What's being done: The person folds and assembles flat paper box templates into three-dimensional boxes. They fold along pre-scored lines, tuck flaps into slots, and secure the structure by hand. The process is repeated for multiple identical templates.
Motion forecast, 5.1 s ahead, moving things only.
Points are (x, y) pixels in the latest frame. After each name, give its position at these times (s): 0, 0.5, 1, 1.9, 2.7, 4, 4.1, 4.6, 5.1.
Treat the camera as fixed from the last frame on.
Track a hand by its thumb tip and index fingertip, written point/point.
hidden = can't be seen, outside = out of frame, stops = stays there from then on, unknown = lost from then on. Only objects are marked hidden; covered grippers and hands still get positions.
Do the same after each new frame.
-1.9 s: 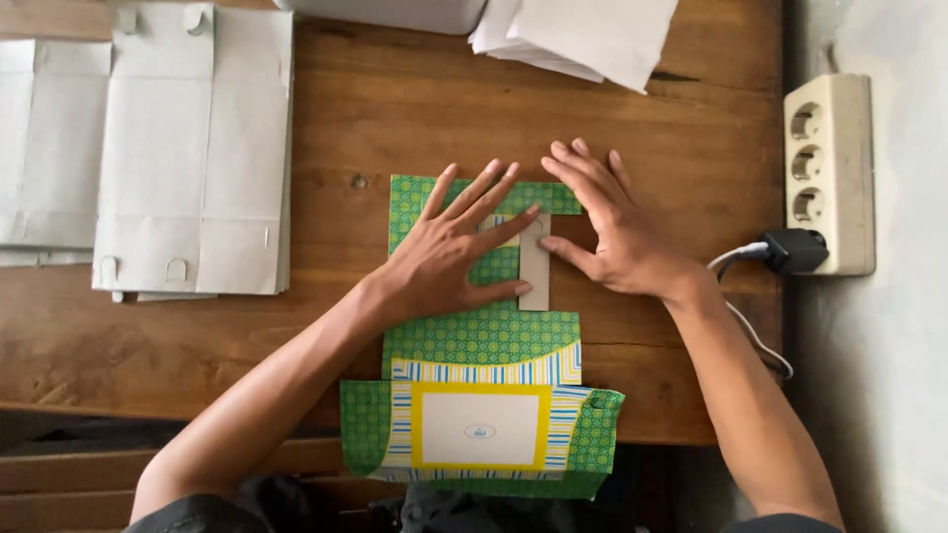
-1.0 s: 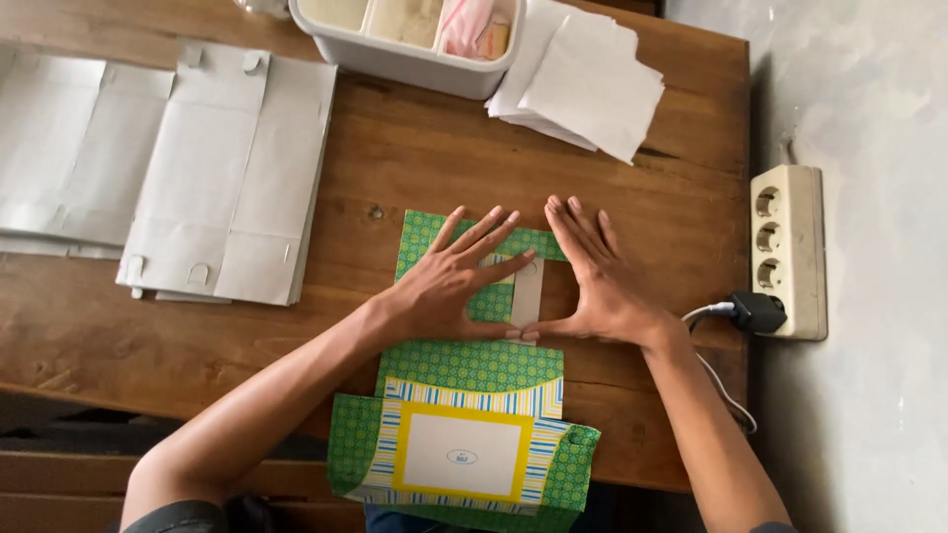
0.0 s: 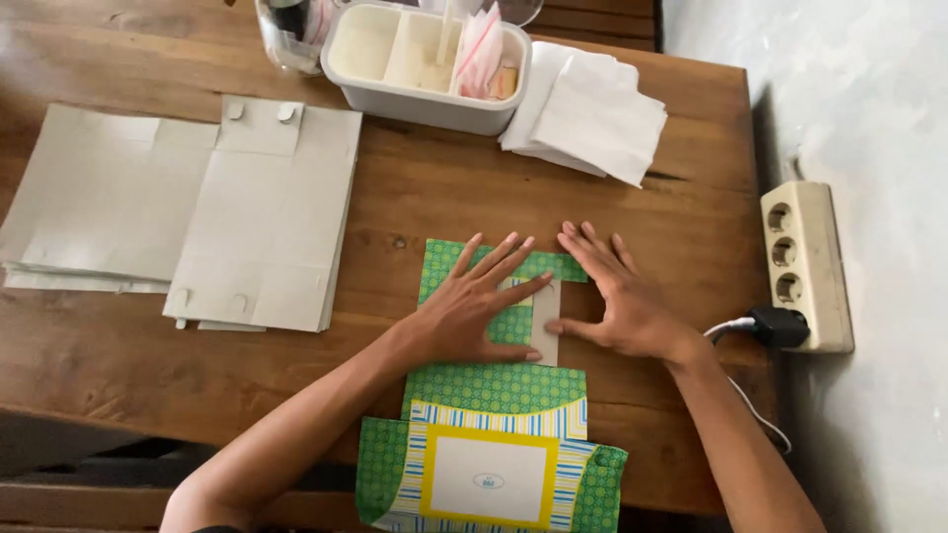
green patterned paper box template: (496, 385) (495, 391) (495, 389) (491, 385) (490, 384) (517, 374) (517, 373) (522, 376) (527, 375)
left hand: (541, 363)/(554, 282) (538, 370)/(555, 284) (521, 378)/(548, 273) (459, 320)/(423, 259) (453, 277)/(435, 234) (491, 288)/(491, 266) (482, 292)/(487, 275) (480, 280)/(475, 253) (481, 321)/(475, 254)
right hand: (549, 331)/(558, 235) (540, 370)/(547, 252) (545, 316)/(543, 252) (558, 321)/(507, 281) (505, 327)/(508, 281) (524, 308)/(513, 259) (521, 314)/(502, 272) (503, 342)/(479, 297) (505, 338)/(483, 299)

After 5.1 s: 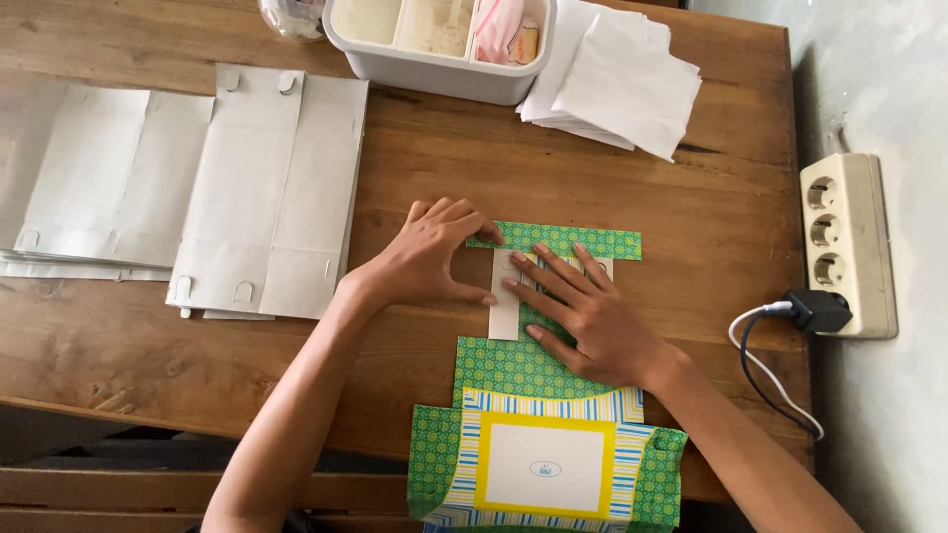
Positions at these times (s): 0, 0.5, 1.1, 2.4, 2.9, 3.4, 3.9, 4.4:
left hand: (499, 308)/(491, 237) (496, 334)/(491, 240) (497, 272)/(492, 234) (496, 327)/(504, 238) (498, 258)/(498, 233) (495, 315)/(507, 238) (495, 346)/(514, 243) (496, 334)/(511, 237)

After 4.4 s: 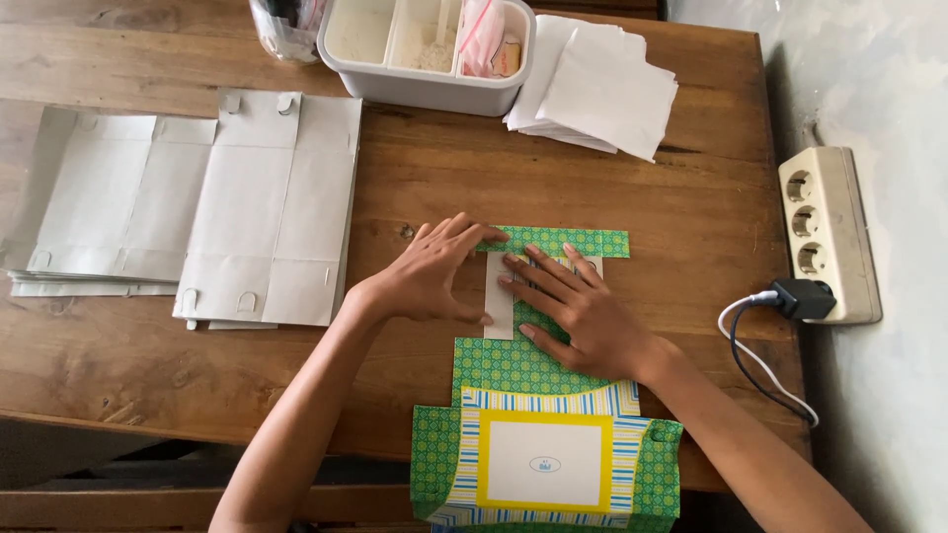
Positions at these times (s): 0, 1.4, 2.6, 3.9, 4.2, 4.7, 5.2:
green patterned paper box template: (545, 363) (545, 364) (546, 364) (549, 369) (543, 372) (535, 406) (587, 281)
left hand: (490, 333)/(502, 240) (494, 294)/(492, 244) (495, 280)/(495, 238) (489, 279)/(502, 241) (489, 288)/(491, 242) (399, 186)/(468, 155) (417, 195)/(487, 197)
right hand: (519, 327)/(498, 286) (520, 326)/(498, 286) (516, 327)/(494, 285) (529, 314)/(516, 282) (495, 315)/(532, 314) (581, 315)/(579, 326) (701, 204)/(687, 211)

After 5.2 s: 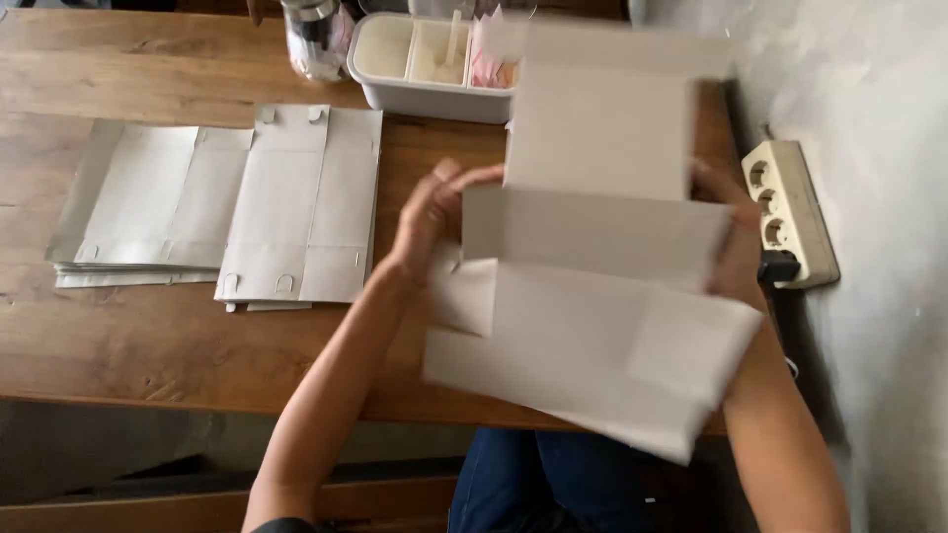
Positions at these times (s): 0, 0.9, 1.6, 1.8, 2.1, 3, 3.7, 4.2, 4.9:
green patterned paper box template: (592, 237) (532, 295) (535, 288) (543, 269) (522, 264) (520, 262) (526, 265) (516, 263) (512, 264)
left hand: (446, 169)/(502, 174) (486, 232)/(468, 206) (497, 237)/(489, 195) (485, 229)/(470, 201) (454, 214)/(444, 184) (456, 229)/(430, 188) (563, 277)/(557, 230) (555, 269)/(553, 240) (553, 269)/(549, 245)
right hand: (681, 164)/(671, 172) (595, 228)/(610, 240) (590, 235)/(587, 215) (607, 216)/(598, 194) (578, 186)/(573, 164) (563, 257)/(585, 219) (574, 250)/(565, 241) (556, 242)/(573, 178) (570, 265)/(584, 177)

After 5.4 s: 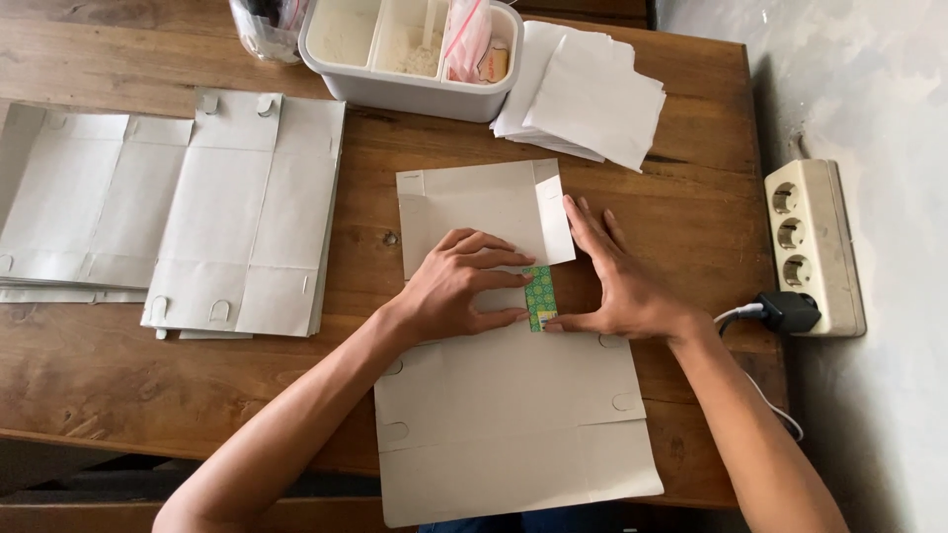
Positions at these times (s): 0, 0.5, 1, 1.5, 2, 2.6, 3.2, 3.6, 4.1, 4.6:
left hand: (526, 315)/(526, 285) (527, 314)/(525, 282) (528, 315)/(526, 286) (528, 317)/(527, 286) (527, 315)/(528, 286) (524, 316)/(527, 288) (519, 327)/(527, 294) (517, 338)/(533, 290) (494, 364)/(492, 277) (453, 384)/(403, 320)
right hand: (547, 341)/(561, 200) (543, 275)/(567, 192) (546, 331)/(580, 195) (549, 306)/(571, 201) (541, 280)/(568, 202) (549, 346)/(573, 207) (546, 278)/(563, 207) (549, 310)/(571, 212) (553, 338)/(572, 217) (549, 298)/(567, 217)

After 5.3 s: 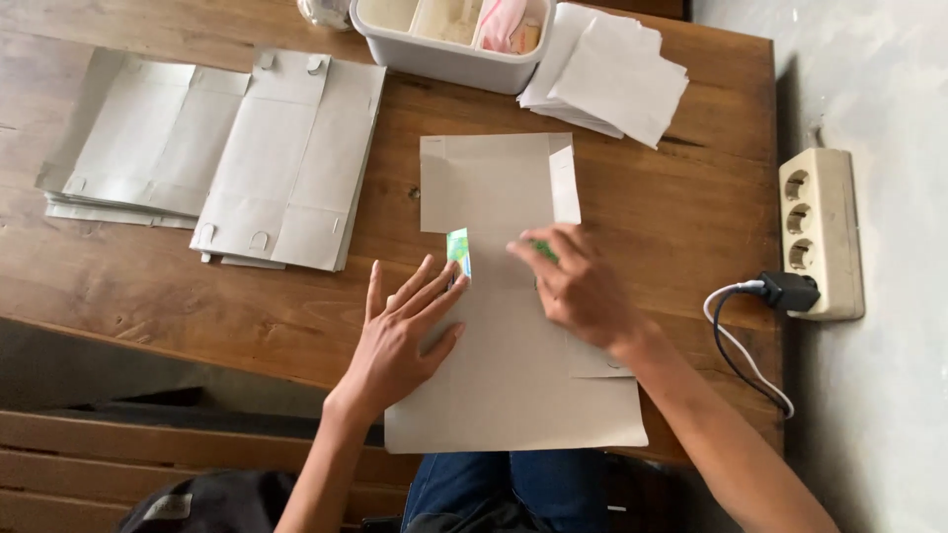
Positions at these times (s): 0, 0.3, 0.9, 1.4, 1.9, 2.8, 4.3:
left hand: (464, 330)/(471, 279) (462, 324)/(466, 294) (464, 264)/(482, 220) (460, 248)/(484, 219) (458, 275)/(483, 204) (462, 278)/(486, 204) (459, 256)/(488, 201)
right hand: (537, 268)/(512, 250) (511, 291)/(501, 260) (486, 325)/(475, 280) (486, 323)/(471, 272) (606, 334)/(606, 322) (472, 281)/(469, 263) (514, 349)/(486, 455)

